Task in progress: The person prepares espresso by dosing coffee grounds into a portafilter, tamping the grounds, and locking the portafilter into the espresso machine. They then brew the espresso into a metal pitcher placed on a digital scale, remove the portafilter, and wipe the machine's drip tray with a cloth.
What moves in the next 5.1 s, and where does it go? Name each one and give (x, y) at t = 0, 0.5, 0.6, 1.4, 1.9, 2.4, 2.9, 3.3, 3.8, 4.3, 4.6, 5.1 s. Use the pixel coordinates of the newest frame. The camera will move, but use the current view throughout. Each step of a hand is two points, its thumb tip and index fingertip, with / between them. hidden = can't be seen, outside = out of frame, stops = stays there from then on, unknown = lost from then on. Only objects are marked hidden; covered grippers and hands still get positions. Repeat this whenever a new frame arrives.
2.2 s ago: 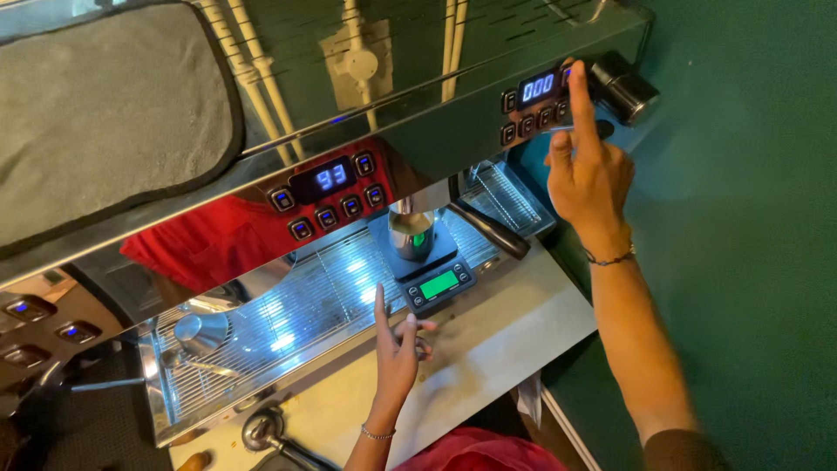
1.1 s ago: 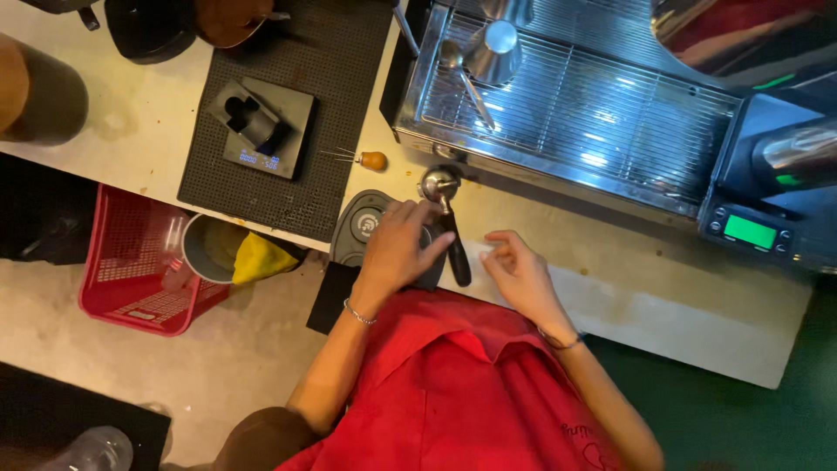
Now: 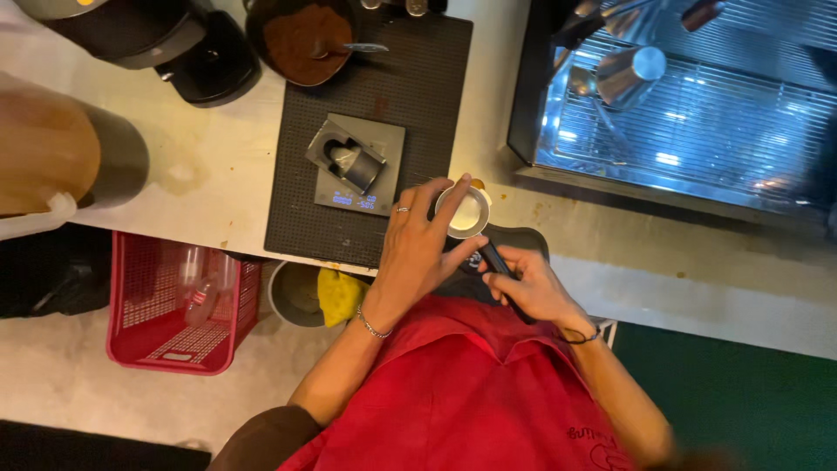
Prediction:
steel portafilter with black handle: (488, 251) (375, 175) (370, 177) (374, 177) (374, 177) (374, 177) (381, 152) (414, 48) (397, 29) stops
metal dosing ring: (462, 211) (341, 144) (334, 146) (343, 148) (343, 148) (343, 148) (350, 111) outside outside stops
left hand: (481, 238)/(468, 179) (386, 237)/(376, 217) (384, 236)/(378, 217) (380, 233)/(379, 215) (377, 233)/(377, 216) (376, 233)/(377, 216) (377, 233)/(373, 222) (379, 232)/(374, 221) (378, 234)/(374, 221) (377, 232)/(373, 220) (378, 232)/(373, 220) (386, 235)/(374, 220)
right hand: (484, 280)/(483, 280) (384, 205)/(383, 207) (379, 206)/(378, 208) (408, 174)/(400, 163) (402, 174)/(394, 164) (397, 174)/(392, 168) (388, 186)/(395, 193) (406, 87)/(406, 91) (373, 54)/(391, 59) (371, 57)/(385, 60) (379, 57)/(399, 58) (432, 193)/(426, 182)

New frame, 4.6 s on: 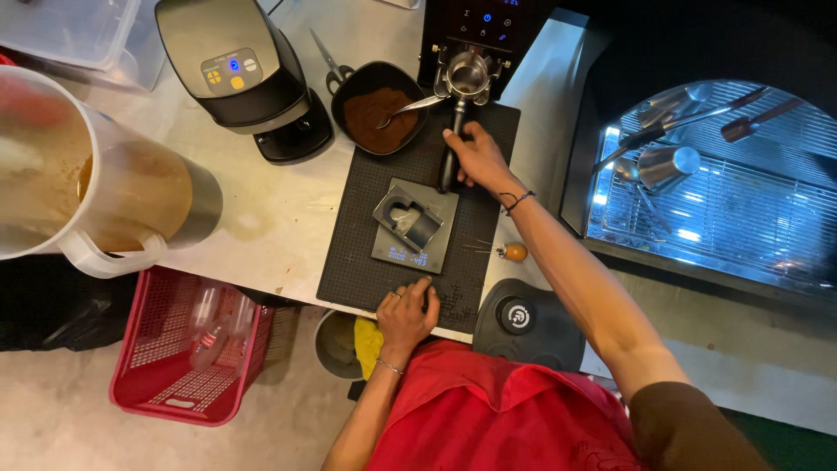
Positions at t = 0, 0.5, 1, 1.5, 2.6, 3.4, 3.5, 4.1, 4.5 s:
left hand: (431, 288)/(429, 276) (436, 291)/(427, 276) (594, 405)/(606, 356) (676, 408)/(689, 366) (664, 360)/(654, 345) (684, 361)/(672, 359) stops
right hand: (444, 136)/(457, 137) (488, 255)/(481, 245) (517, 309)/(467, 307) (645, 349)/(586, 328) (770, 379)/(790, 377) (766, 374)/(767, 374) (766, 373)/(772, 371) (760, 372)/(783, 369) (765, 372)/(784, 367)

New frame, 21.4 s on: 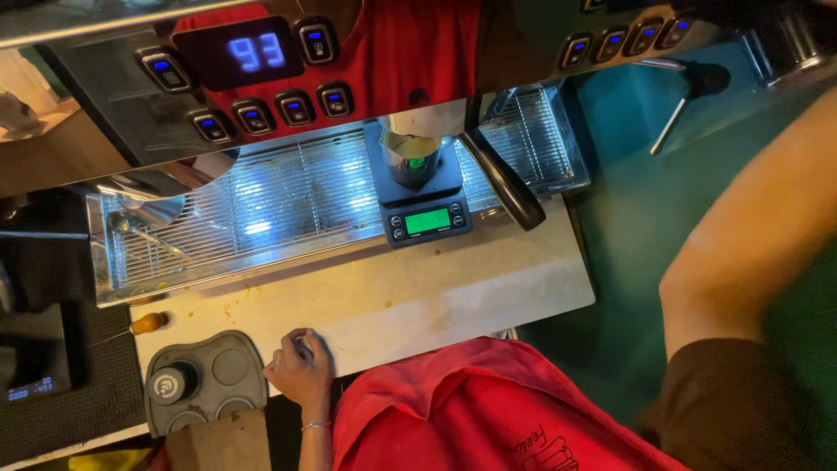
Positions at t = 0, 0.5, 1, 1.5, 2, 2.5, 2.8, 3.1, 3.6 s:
black digital scale with green display: (421, 195) (421, 195) (421, 195) (421, 195) (418, 184) (352, 206) (308, 216) stops
steel espresso pitcher: (412, 156) (412, 156) (412, 156) (412, 156) (411, 144) (335, 163) (287, 173) (294, 177) (294, 177)
left hand: (305, 335)/(304, 334) (305, 333)/(301, 334) (306, 331)/(303, 333) (367, 280)/(352, 256) (394, 248)/(371, 213) (337, 269)/(311, 237) (291, 280)/(262, 250) (276, 320)/(253, 295) (261, 326)/(242, 302)

